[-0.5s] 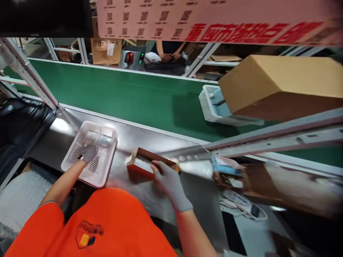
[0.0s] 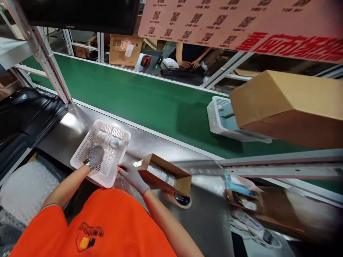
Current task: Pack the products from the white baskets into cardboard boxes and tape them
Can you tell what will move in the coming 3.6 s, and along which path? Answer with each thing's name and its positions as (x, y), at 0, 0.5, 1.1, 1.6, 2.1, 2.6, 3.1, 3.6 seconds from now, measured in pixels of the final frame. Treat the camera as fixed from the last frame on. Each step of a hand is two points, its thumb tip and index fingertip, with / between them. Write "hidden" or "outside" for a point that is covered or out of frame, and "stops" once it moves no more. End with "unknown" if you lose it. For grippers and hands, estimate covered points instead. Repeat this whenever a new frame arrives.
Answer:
pink bubble wrap bag: (103, 152) (105, 155) (105, 155) (99, 162) (92, 159) (71, 156) (69, 157) (76, 155)
right hand: (118, 167)/(115, 169) (107, 163)/(110, 164) (107, 154)/(109, 159) (101, 161)/(105, 165) (101, 153)/(103, 157) (114, 150)/(115, 144) unknown

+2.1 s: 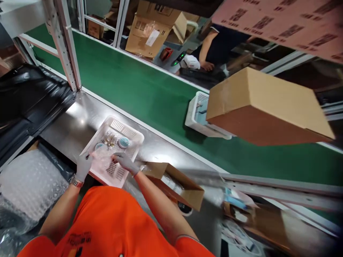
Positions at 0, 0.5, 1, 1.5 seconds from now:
pink bubble wrap bag: (101, 159) (79, 154) (77, 155) (85, 153)
round blue-lidded container: (101, 148) (101, 148) (105, 149) (110, 149)
left hand: (92, 154)/(92, 159) (70, 157)/(71, 162) (67, 159)/(68, 161) (81, 157)/(80, 158)
right hand: (111, 154)/(112, 158) (122, 150)/(123, 143) unknown

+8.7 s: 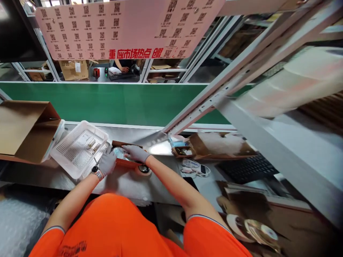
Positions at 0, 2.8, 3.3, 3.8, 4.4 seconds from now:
clear packet of small gold items: (91, 146) (127, 150) (127, 153) (127, 153) (122, 150)
left hand: (115, 161)/(116, 159) (118, 150)/(121, 148) (122, 157)/(122, 158) (123, 159)/(122, 157) (112, 157)/(113, 151)
right hand: (124, 155)/(122, 150) (138, 148)/(133, 149) (140, 148)/(133, 148) (127, 151)/(130, 151) (131, 154)/(133, 153)

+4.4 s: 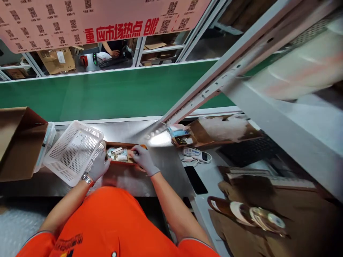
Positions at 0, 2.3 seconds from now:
left hand: (109, 158)/(109, 151) (113, 152)/(107, 138)
right hand: (129, 152)/(130, 151) (126, 156)/(130, 137)

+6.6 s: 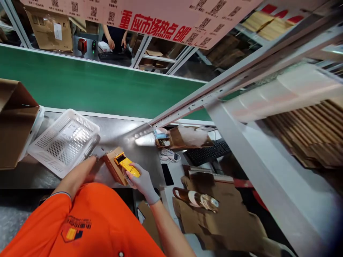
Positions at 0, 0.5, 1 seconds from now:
yellow tape dispenser: hidden (133, 173) (139, 183)

